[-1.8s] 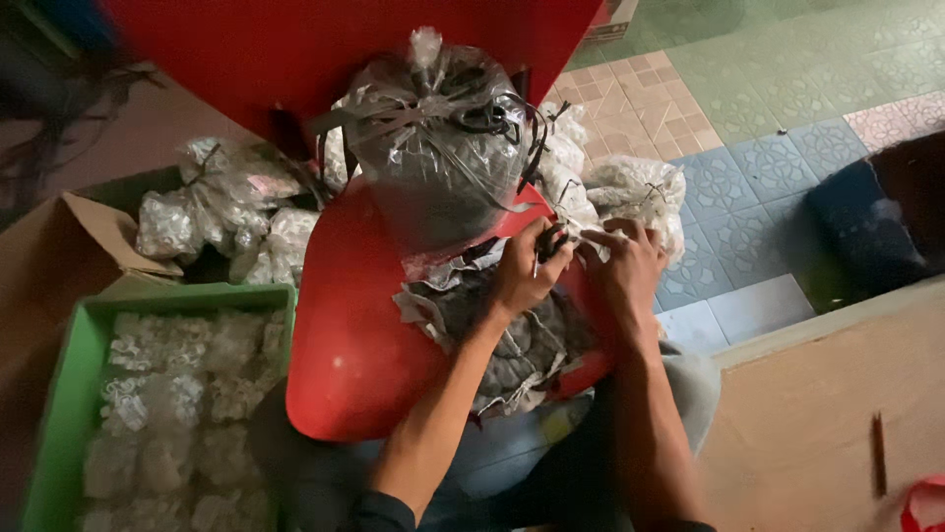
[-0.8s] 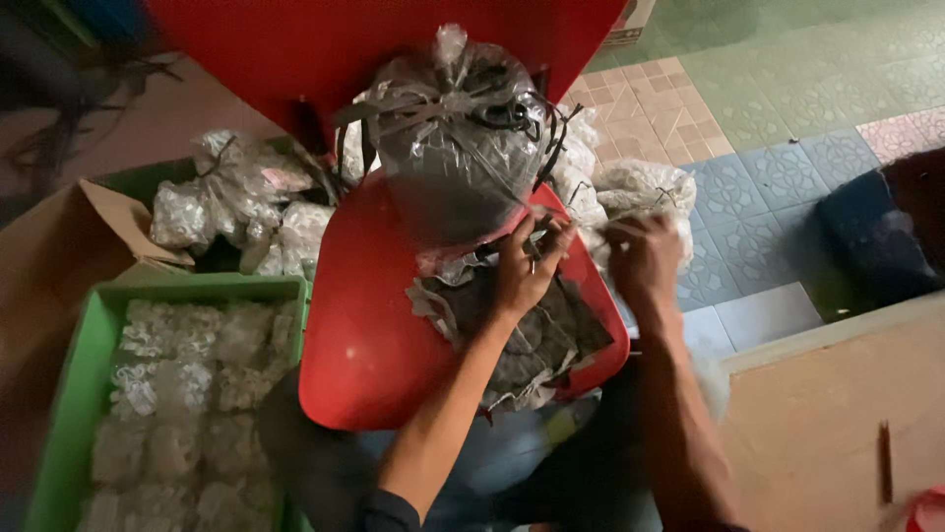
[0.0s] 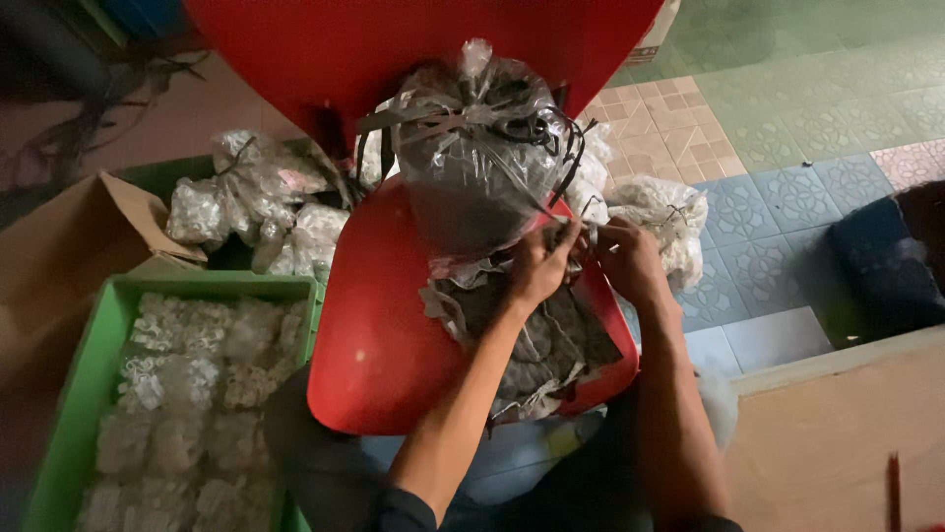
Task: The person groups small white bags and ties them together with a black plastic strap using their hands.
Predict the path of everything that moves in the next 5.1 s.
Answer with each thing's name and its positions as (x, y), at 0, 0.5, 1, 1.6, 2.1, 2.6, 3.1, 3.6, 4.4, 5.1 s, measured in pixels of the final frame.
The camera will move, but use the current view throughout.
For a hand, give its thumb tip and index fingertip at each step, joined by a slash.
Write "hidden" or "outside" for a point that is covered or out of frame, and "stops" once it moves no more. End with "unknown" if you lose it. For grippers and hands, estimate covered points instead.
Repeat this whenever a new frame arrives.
black plastic strap: (583, 229) (605, 236) (678, 197) (657, 209) (593, 235) (626, 236) (615, 217) (597, 228) (574, 242) (685, 185)
bundle of small white bags: hidden hidden (634, 295) (634, 295) (634, 295) (634, 295) (643, 285) (651, 295) (641, 296) (658, 325)
left hand: (575, 221)/(578, 243) (604, 251)/(603, 262) (612, 286)/(603, 225) (506, 277)/(497, 273) (468, 292)/(437, 259) (638, 261)/(614, 257) (642, 257)/(639, 246) (642, 251)/(623, 264) (628, 259)/(615, 269) (660, 273)/(668, 217)
right hand: (593, 241)/(589, 245) (635, 237)/(621, 238) (729, 168)/(725, 159) (738, 201)/(719, 173) (665, 210)/(648, 206) (660, 220)/(651, 214) (660, 230)/(660, 234) (641, 251)/(656, 248) (603, 241)/(594, 225) (799, 174)/(748, 128)

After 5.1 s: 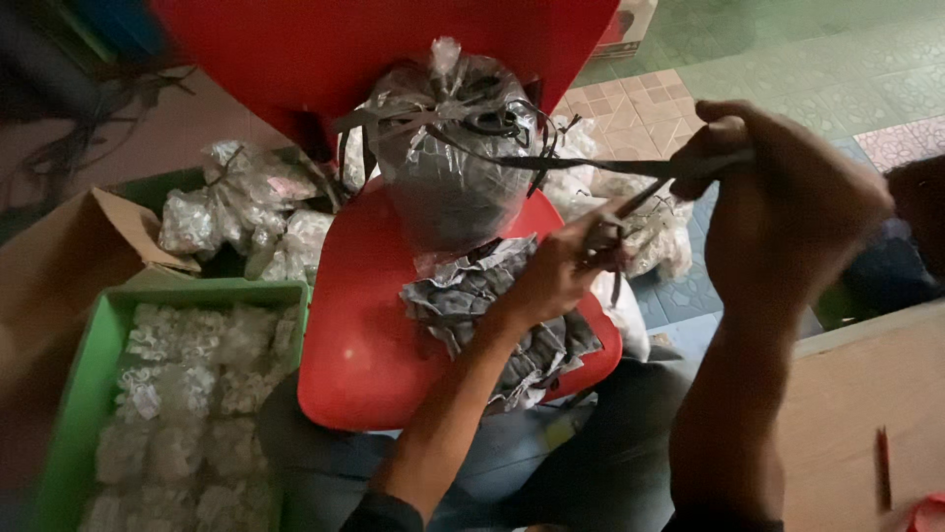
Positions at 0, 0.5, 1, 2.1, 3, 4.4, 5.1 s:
black plastic strap: (642, 170) (638, 140) (606, 141) (617, 159) (525, 151) (544, 178) (522, 181)
bundle of small white bags: (620, 307) (622, 319) (624, 309) (652, 256) (479, 354) (483, 359) (493, 373)
left hand: (628, 259)/(634, 204) (615, 243)/(617, 257) (575, 230)/(577, 241) (581, 207)/(588, 231) (510, 243)/(531, 222) (512, 258)/(517, 209) (524, 245)/(540, 257)
right hand: (742, 152)/(691, 110) (630, 264)/(621, 265) (620, 251)/(605, 228) (730, 110)/(715, 102) (485, 124)/(509, 141) (537, 195)/(533, 217) (559, 159)/(545, 165)

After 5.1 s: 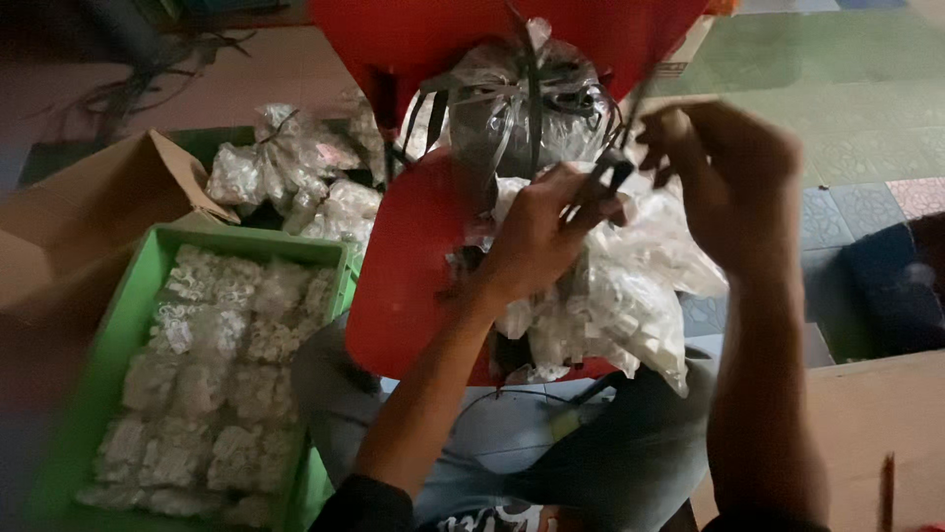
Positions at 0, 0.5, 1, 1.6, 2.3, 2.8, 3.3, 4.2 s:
black plastic strap: (620, 140) (591, 146) (641, 162) (529, 150) (601, 141) (650, 187) (600, 168) (649, 173)
bundle of small white bags: (608, 278) (600, 283) (590, 279) (577, 288) (585, 290) (593, 273) stops
left hand: (610, 201)/(619, 216) (604, 189)/(612, 202) (604, 236)/(603, 234) (560, 160)/(552, 170) (592, 238)/(594, 203) (592, 260)/(578, 243) (599, 222)/(593, 217) (585, 252)/(574, 241)
right hand: (664, 119)/(644, 127) (606, 227)/(613, 226) (620, 189)/(628, 206) (567, 222)/(559, 211) (610, 173)/(618, 187) (709, 93)/(722, 122) (640, 162)/(637, 125) (670, 139)/(678, 136)

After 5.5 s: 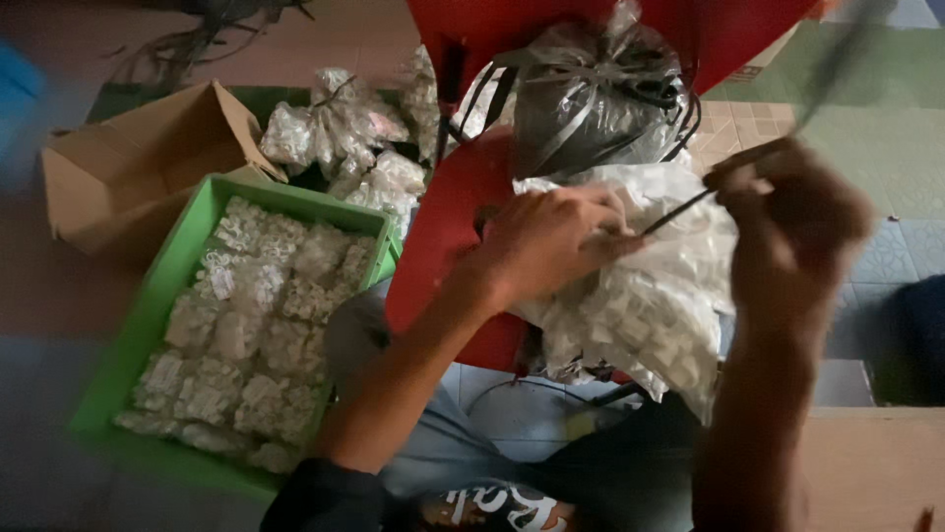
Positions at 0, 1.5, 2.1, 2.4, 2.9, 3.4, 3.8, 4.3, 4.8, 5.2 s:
black plastic strap: (701, 197) (735, 192) (777, 179) (735, 147) (723, 289) (723, 261) (742, 236) (723, 211) (678, 227) (663, 230)
bundle of small white bags: (635, 281) (632, 284) (639, 288) (645, 291) (624, 295) (621, 293) (621, 292) (607, 292) (606, 293) (608, 301)
left hand: (643, 245)/(618, 243) (644, 268)/(622, 238) (635, 278)/(625, 257) (633, 272)/(618, 250) (621, 273)/(625, 235) (622, 279)/(619, 232) (608, 282)/(610, 253) (562, 288)/(576, 248) (550, 352)/(560, 330) (527, 295)/(551, 270)
right hand: (727, 179)/(728, 194) (715, 189)/(705, 209) (828, 132)/(822, 156) (735, 160)/(736, 183) (614, 231)/(669, 247) (651, 198)/(653, 206) (696, 172)/(690, 178) (653, 171)/(674, 216) (615, 217)/(628, 188) (620, 228)/(615, 214)

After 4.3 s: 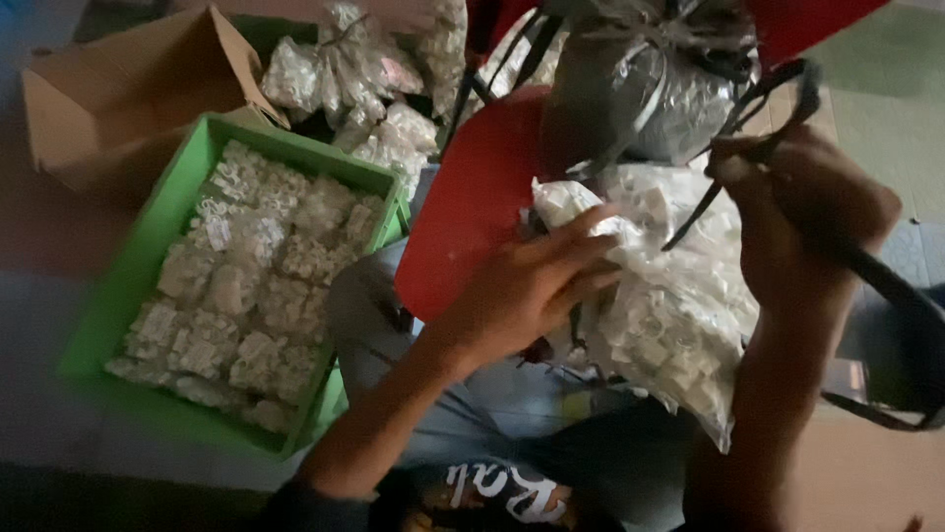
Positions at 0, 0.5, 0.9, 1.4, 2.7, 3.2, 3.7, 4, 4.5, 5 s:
black plastic strap: (805, 214) (744, 227) (728, 229) (695, 254) (664, 222) (650, 232) (643, 244) (638, 243) (642, 246) (636, 260)
bundle of small white bags: (653, 293) (648, 291) (651, 302) (658, 310) (633, 314) (637, 309) (645, 309) (641, 308) (646, 311) (639, 314)
left hand: (604, 284)/(622, 239) (575, 347)/(589, 325) (558, 286)/(590, 261) (622, 221)/(623, 232) (606, 287)/(629, 241) (591, 262)/(606, 247) (575, 255)/(582, 249) (588, 258)/(587, 258) (588, 251)/(596, 250) (562, 234)/(561, 236)
right hand: (724, 158)/(743, 213) (670, 208)/(691, 176) (676, 221)/(672, 205) (630, 267)/(621, 234) (618, 246)/(634, 250) (632, 263)/(637, 246) (608, 261)/(621, 258) (611, 246)/(615, 257) (606, 257)/(609, 254) (592, 268)/(601, 227)

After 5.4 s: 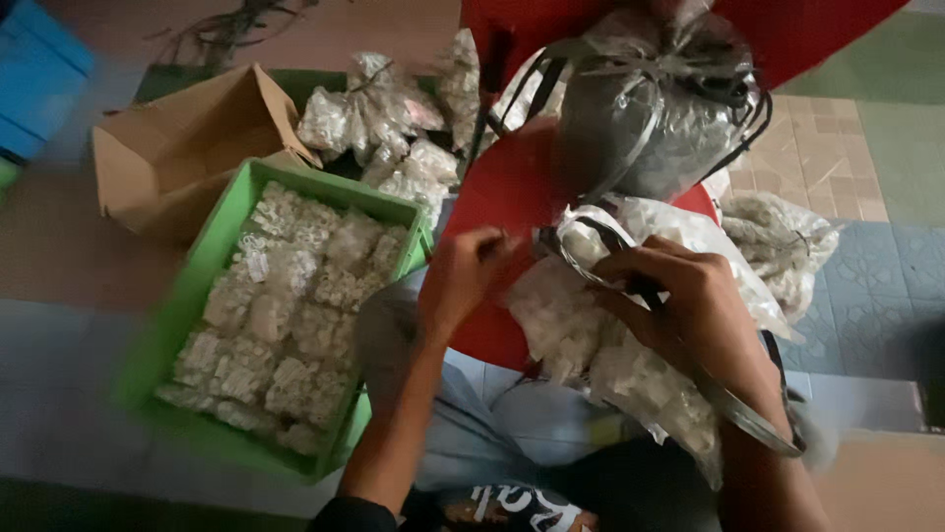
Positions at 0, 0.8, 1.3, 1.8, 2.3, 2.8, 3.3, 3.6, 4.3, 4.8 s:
black plastic strap: (628, 281) (634, 283) (632, 276) (721, 225) (678, 230) (675, 310) (655, 338) (658, 329) (664, 338) (664, 346)
bundle of small white bags: (638, 332) (640, 332) (654, 340) (668, 344) (661, 350) (662, 342) (668, 348) (668, 347) (664, 338) (662, 340)
left hand: (516, 242)/(496, 266) (521, 261)/(528, 261) (608, 326)/(584, 287) (613, 310)/(624, 297) (604, 289)/(611, 283) (605, 280)/(615, 267) (613, 308)/(609, 275) (615, 322)/(615, 293) (614, 313)/(621, 300) (610, 302)/(616, 302)
right hand: (591, 296)/(596, 275) (591, 296)/(598, 275) (613, 284)/(602, 279) (660, 234)/(641, 205) (559, 194)/(552, 137) (613, 322)/(635, 283) (622, 292)/(631, 286) (647, 307)/(640, 291) (631, 299)/(637, 280) (645, 321)/(624, 305)

